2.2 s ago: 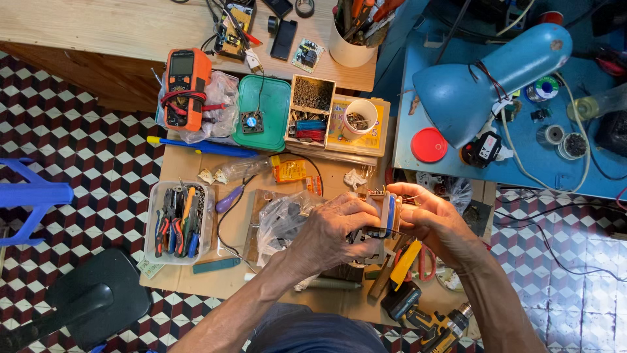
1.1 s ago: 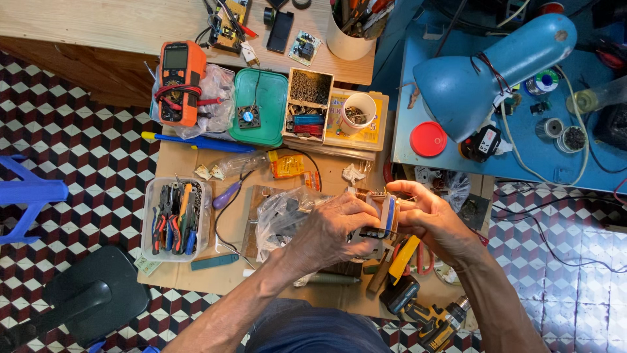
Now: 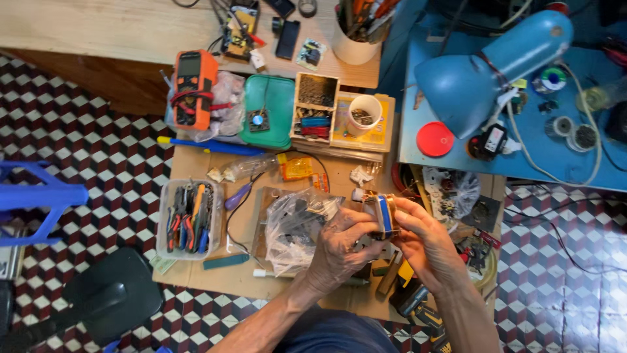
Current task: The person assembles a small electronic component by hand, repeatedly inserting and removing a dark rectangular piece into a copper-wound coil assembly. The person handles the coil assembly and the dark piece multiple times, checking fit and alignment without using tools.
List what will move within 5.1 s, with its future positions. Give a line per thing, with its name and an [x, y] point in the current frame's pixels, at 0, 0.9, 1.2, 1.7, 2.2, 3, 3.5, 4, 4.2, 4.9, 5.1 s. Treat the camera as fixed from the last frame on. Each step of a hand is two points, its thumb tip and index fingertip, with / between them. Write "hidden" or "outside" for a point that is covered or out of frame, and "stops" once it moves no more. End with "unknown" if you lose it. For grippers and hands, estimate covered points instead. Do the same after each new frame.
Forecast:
copper-wound transformer coil with blue tape: [382, 215] [375, 215] [393, 213] [408, 221] [406, 228] [407, 233] [403, 236] [388, 225] [380, 204] [395, 202] [396, 203]
left hand: [384, 246]/[378, 227] [345, 214]/[350, 210] [379, 208]/[379, 210] [396, 216]/[401, 219] [389, 220]/[396, 218] [384, 223]/[390, 221] [380, 224]/[383, 220] [380, 227]/[389, 224] [382, 227]/[376, 221] [392, 227]/[390, 210] [390, 229]/[389, 211]
right hand: [401, 216]/[392, 202] [396, 242]/[407, 203] [403, 237]/[412, 187] [412, 242]/[426, 198] [409, 247]/[425, 202] [412, 253]/[429, 204] [403, 254]/[422, 209] [404, 251]/[417, 207] [436, 216]/[437, 197] [412, 200]/[405, 205] [415, 213]/[409, 211]

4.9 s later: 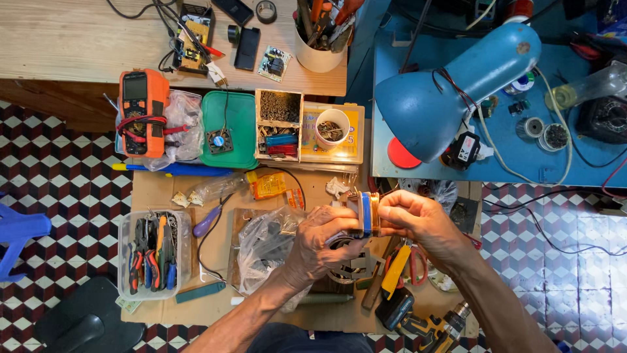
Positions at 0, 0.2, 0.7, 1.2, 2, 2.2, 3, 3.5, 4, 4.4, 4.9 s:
copper-wound transformer coil with blue tape: [367, 214] [369, 215] [371, 221] [373, 226] [370, 226] [371, 226] [369, 229] [370, 230] [368, 220] [371, 221] [374, 225]
left hand: [365, 244]/[360, 227] [363, 245]/[360, 227] [361, 254]/[363, 235] [363, 258]/[365, 237] [372, 255]/[368, 238] [372, 261]/[370, 240] [371, 264]/[370, 239] [371, 262]/[371, 241] [365, 247]/[363, 235] [366, 254]/[366, 236] [369, 259]/[369, 240]
right hand: [386, 209]/[379, 213] [389, 223]/[383, 220] [386, 231]/[385, 220] [388, 233]/[384, 219] [391, 223]/[375, 210] [391, 223]/[377, 208] [389, 229]/[384, 209] [393, 230]/[391, 215] [400, 220]/[381, 211] [396, 225]/[384, 219] [394, 229]/[384, 228]

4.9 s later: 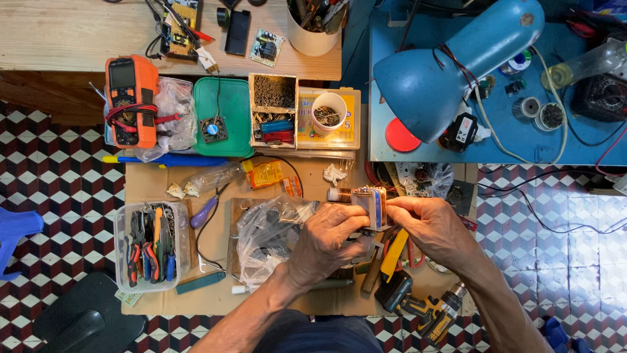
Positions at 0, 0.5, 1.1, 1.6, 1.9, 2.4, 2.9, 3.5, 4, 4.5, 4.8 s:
copper-wound transformer coil with blue tape: [372, 208] [373, 214] [377, 213] [368, 212] [362, 210] [358, 216] [360, 221] [370, 232] [370, 220] [337, 200] [337, 159]
left hand: [369, 242]/[368, 222] [368, 243]/[370, 227] [373, 243]/[373, 226] [359, 232]/[364, 222] [346, 221]/[353, 213] [341, 224]/[349, 218] [343, 235]/[351, 224] [358, 252]/[365, 239] [346, 220]/[352, 214] [315, 198]/[320, 206] [311, 159]/[321, 161]
right hand: [393, 211]/[382, 211] [386, 214]/[381, 221] [398, 215]/[387, 220] [398, 237]/[403, 206] [380, 236]/[383, 198] [369, 237]/[371, 200] [373, 245]/[373, 212] [376, 256]/[385, 233] [375, 241]/[375, 202] [380, 207]/[379, 195] [376, 165]/[373, 151]

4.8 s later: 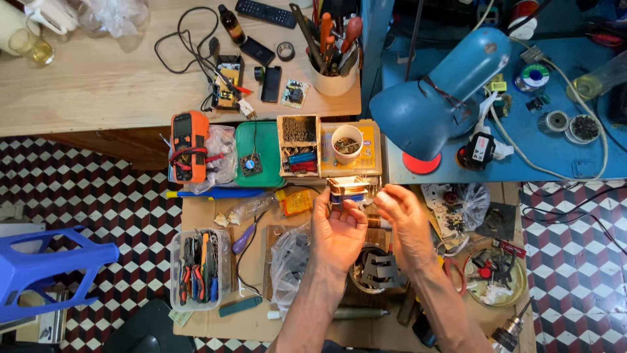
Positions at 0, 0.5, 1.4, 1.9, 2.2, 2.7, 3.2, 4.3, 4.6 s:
copper-wound transformer coil with blue tape: [351, 190] [354, 176] [360, 177] [363, 179] [369, 179] [373, 181] [377, 190] [387, 198] [380, 199]
left hand: [326, 191]/[337, 193] [336, 179]/[347, 180] [341, 179]/[353, 181] [345, 182]/[355, 183] [348, 184]/[360, 185] [351, 184]/[362, 187] [352, 192]/[364, 195] [360, 199]/[377, 204] [358, 197]/[373, 202]
right hand: [384, 194]/[384, 183] [370, 173]/[362, 172] [376, 175]/[364, 168] [380, 181]/[376, 157] [384, 185]/[384, 154] [386, 188]/[386, 154] [391, 202]/[398, 162] [396, 204]/[409, 177] [395, 198]/[397, 183]

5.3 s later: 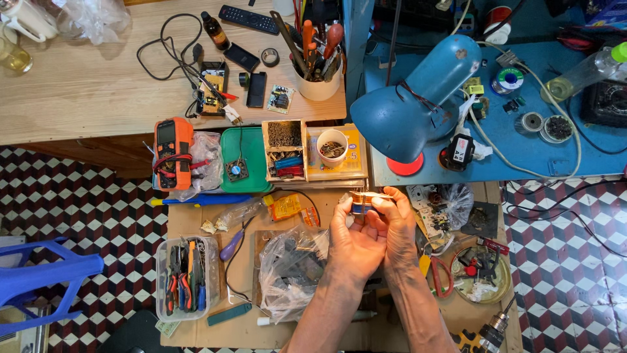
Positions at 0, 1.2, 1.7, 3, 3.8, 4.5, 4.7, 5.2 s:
copper-wound transformer coil with blue tape: [368, 203] [375, 207] [377, 207] [346, 219] [309, 245] [319, 253] stops
dark E-shaped steel core lamination: hidden hidden hidden [364, 264] [384, 262] [333, 258] [330, 259] [327, 259]
left hand: [347, 200]/[361, 207] [351, 206]/[368, 210] [354, 208]/[370, 213] [323, 222]/[329, 224] [305, 254]/[312, 250] [312, 259]/[318, 255] stops
right hand: [380, 201]/[384, 190] [393, 207]/[397, 189] [395, 208]/[402, 192] [386, 237]/[393, 201] [398, 258]/[396, 255] [349, 258]/[349, 257] [347, 259]/[346, 257] [345, 259]/[342, 255]

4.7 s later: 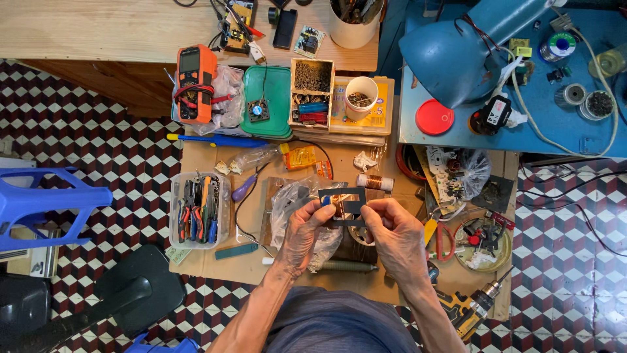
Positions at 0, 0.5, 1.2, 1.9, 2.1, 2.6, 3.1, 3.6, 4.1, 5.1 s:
copper-wound transformer coil with blue tape: [336, 206] [338, 207] [334, 206] [333, 204] [335, 205] [336, 205] [321, 209] [322, 207] [337, 200] [328, 210]
dark E-shaped steel core lamination: [352, 207] [346, 208] [339, 207] [336, 207] [337, 206] [339, 209] [325, 209] [323, 209] [334, 217] [322, 227]
left hand: [329, 209]/[335, 208] [331, 211]/[335, 208] [327, 209]/[334, 209] [331, 208]/[339, 205] [333, 208]/[342, 206] [336, 208]/[341, 210] [319, 211]/[325, 210] [322, 212]/[327, 213] [338, 227]/[333, 213] [318, 238]/[317, 222]
right hand: [365, 211]/[364, 210] [362, 212]/[359, 209] [358, 208]/[353, 206] [353, 207]/[347, 204] [355, 207]/[350, 205] [375, 207]/[365, 203] [363, 230]/[368, 205] [368, 222]/[369, 211] [380, 217]/[379, 212] [365, 222]/[368, 216]

